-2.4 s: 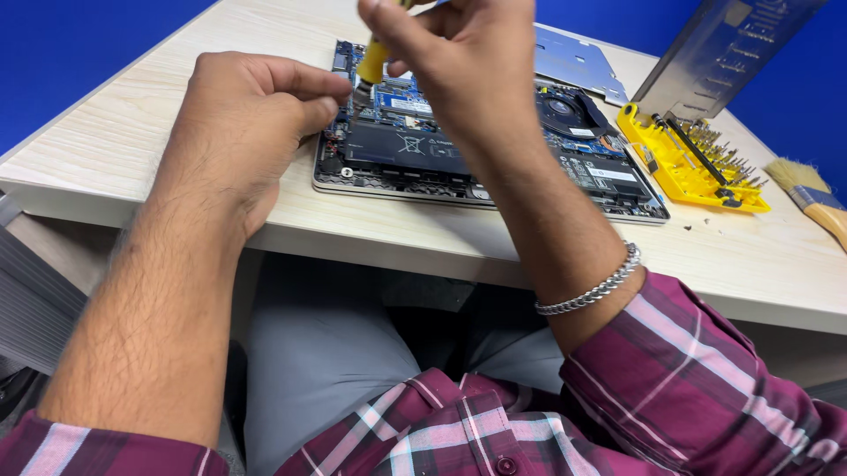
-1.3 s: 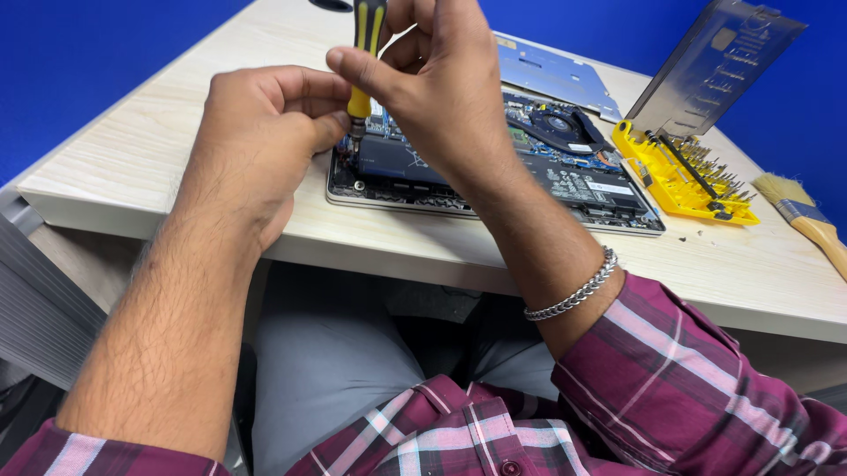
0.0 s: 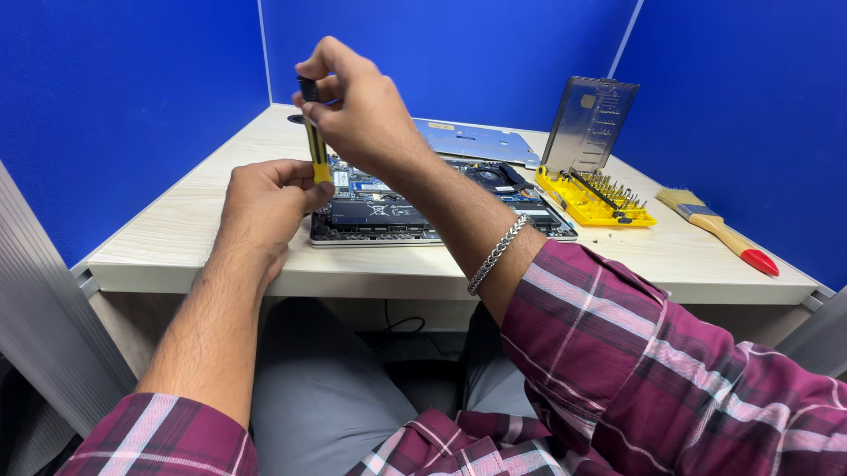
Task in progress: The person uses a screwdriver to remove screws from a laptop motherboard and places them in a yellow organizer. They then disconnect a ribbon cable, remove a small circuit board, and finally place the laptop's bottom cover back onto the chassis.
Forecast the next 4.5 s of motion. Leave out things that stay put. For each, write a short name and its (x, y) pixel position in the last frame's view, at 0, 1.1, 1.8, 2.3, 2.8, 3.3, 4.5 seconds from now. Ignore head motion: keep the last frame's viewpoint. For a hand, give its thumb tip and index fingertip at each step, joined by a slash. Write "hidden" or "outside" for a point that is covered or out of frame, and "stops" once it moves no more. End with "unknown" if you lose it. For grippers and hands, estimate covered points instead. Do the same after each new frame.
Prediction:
yellow and black screwdriver: (318, 143) (323, 144) (326, 145) (321, 144) (322, 142) (332, 144) (432, 136)
left hand: (329, 191)/(329, 174) (335, 177)/(330, 166) (340, 184)/(327, 176) (332, 177)/(317, 166) (341, 177)/(329, 162) (336, 179)/(335, 171) (357, 210)/(344, 178)
right hand: (296, 104)/(306, 75) (299, 90)/(324, 87) (303, 105)/(343, 94) (302, 97)/(318, 78) (301, 99)/(313, 79) (318, 101)/(336, 85) (436, 108)/(463, 97)

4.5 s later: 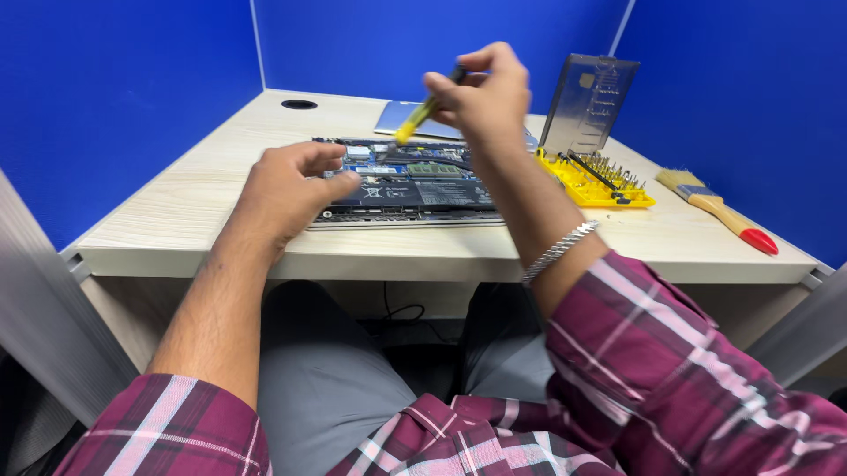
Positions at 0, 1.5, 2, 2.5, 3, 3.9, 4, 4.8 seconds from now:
yellow and black screwdriver: (426, 108) (608, 170) (670, 191) (646, 188) (621, 190) (594, 172) (574, 170) (502, 161)
left hand: (349, 187)/(335, 153) (497, 212)/(479, 200) (583, 248)/(566, 241) (612, 283)/(589, 278) (621, 287)/(597, 278) (542, 206)/(521, 192) (531, 205)/(509, 192) (427, 169)/(439, 159)
right hand: (430, 77)/(459, 65) (636, 145)/(661, 148) (687, 151)/(715, 152) (679, 162)/(701, 173) (652, 169)/(653, 172) (619, 152)/(645, 146) (601, 151)/(625, 144) (545, 137)/(547, 143)

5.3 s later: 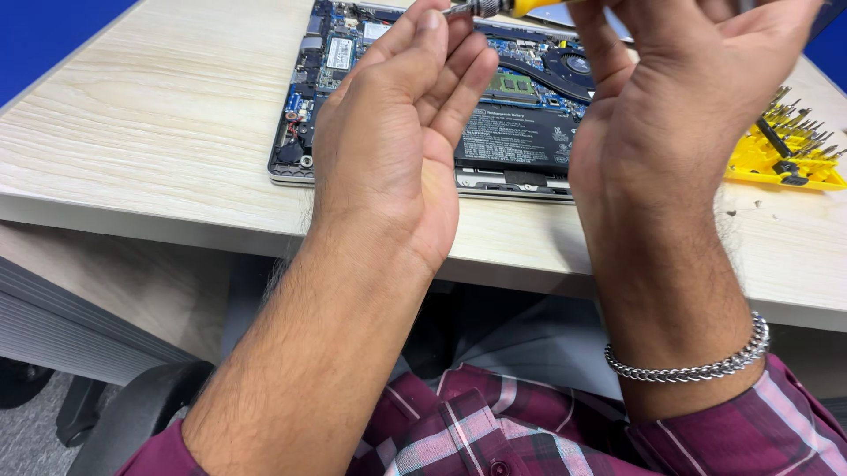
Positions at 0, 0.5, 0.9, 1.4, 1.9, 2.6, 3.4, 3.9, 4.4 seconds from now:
yellow and black screwdriver: (536, 4) (568, 22) (607, 67) (651, 83) (658, 90) (668, 84) (662, 91) (621, 39) outside
left hand: (429, 25)/(446, 2) (442, 43)/(463, 29) (494, 77)/(507, 57) (522, 86)/(514, 55) (543, 87)/(538, 76) (556, 104)/(537, 131) (579, 160)/(542, 176) (556, 122)/(528, 132) (434, 65)/(426, 59)
right hand: outside outside (634, 52)/(697, 44) (683, 68)/(740, 70) (702, 72)/(752, 76) (705, 69)/(765, 66) (700, 78)/(766, 72) (658, 19)/outside outside

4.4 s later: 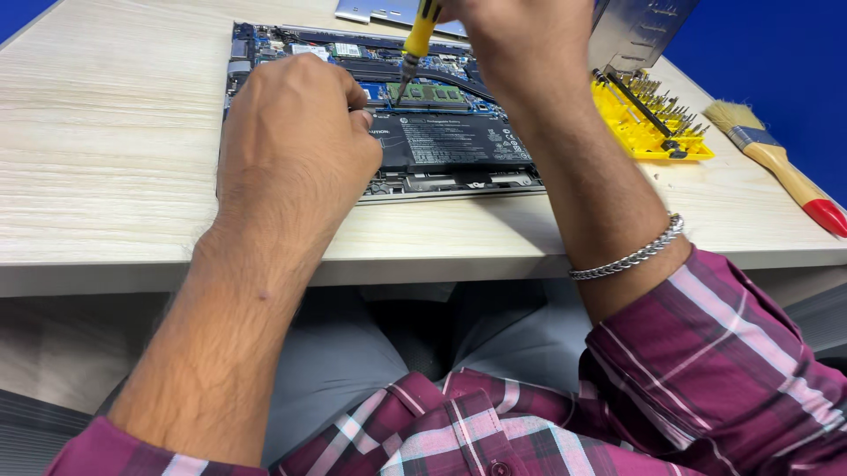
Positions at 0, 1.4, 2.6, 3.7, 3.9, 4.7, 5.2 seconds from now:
yellow and black screwdriver: (423, 24) outside (410, 5) (417, 15) (401, 8) (403, 16) (417, 11)
left hand: (364, 117)/(355, 111) (422, 58)/(396, 36) (418, 69)/(400, 27) (422, 70)/(399, 42) (418, 58)/(409, 23) (405, 67)/(389, 8) (407, 64)/outside

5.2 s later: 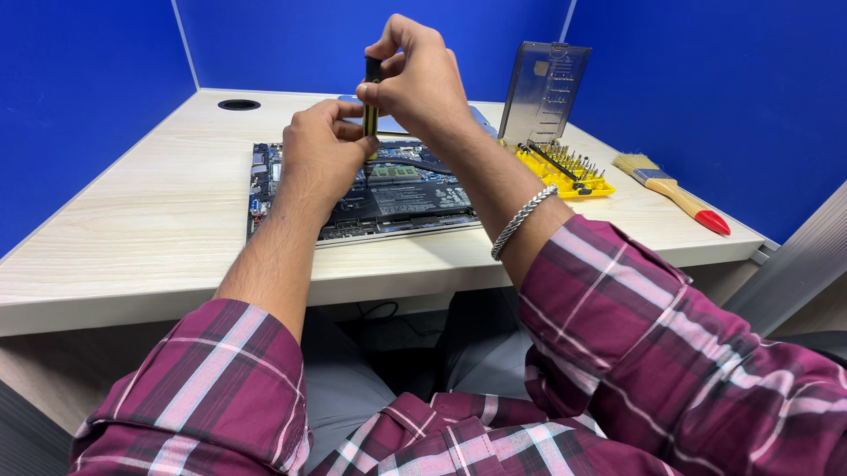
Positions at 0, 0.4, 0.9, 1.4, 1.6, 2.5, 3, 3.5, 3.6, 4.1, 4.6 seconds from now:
yellow and black screwdriver: (371, 112) (551, 77) (612, 173) hidden hidden hidden (572, 179) stops
white ribbon cable with small circuit board: hidden (504, 181) (504, 181) (504, 181) (503, 184) (465, 122) (376, 210) (382, 201) (375, 186) (370, 154) (399, 198)
left hand: (374, 145)/(363, 111) (384, 140)/(374, 127) (409, 236)/(376, 190) (405, 245)/(374, 202) (386, 240)/(353, 198) (338, 206)/(328, 183) (370, 226)/(364, 206) (370, 211)/(368, 193) (358, 199)/(354, 174) (332, 175)/(336, 152) (418, 191)/(418, 188)
right hand: (363, 85)/(378, 58) (571, 59)/(586, 42) (612, 184)/(628, 179) (537, 181)/(540, 179) (519, 190)/(523, 192) (487, 164)/(497, 161) (412, 231)/(407, 220) (428, 216)/(428, 206) (423, 202)/(425, 192) (410, 147)/(409, 150) (422, 163)/(416, 140)

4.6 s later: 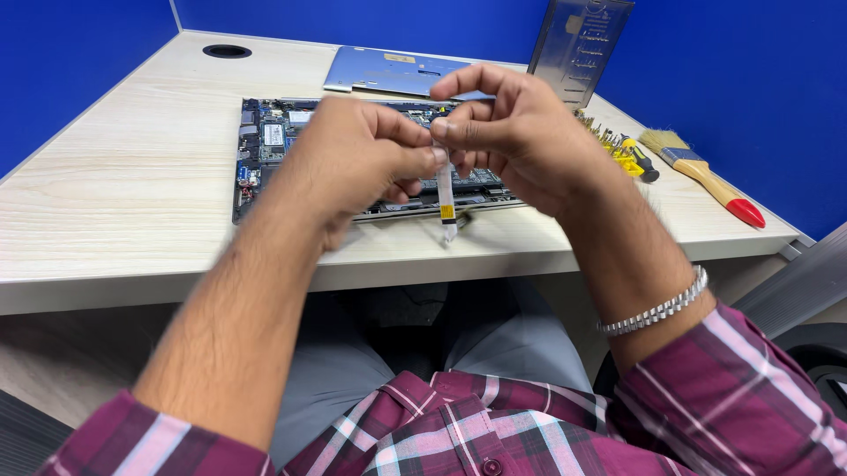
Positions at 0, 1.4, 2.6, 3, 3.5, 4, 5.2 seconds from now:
white ribbon cable with small circuit board: (445, 188) (435, 196) (433, 196) (438, 191) (434, 196) (459, 186) (464, 185)
left hand: (438, 161)/(437, 157) (414, 202)/(400, 200) (404, 198)/(396, 193) (421, 193)/(406, 192) (409, 189)/(402, 188) (449, 191)/(430, 184) (451, 187)/(437, 186)
right hand: (446, 127)/(438, 97) (459, 199)/(452, 189) (458, 196)/(463, 192) (459, 196)/(462, 189) (454, 194)/(468, 184) (476, 168)/(461, 134) (467, 191)/(480, 179)

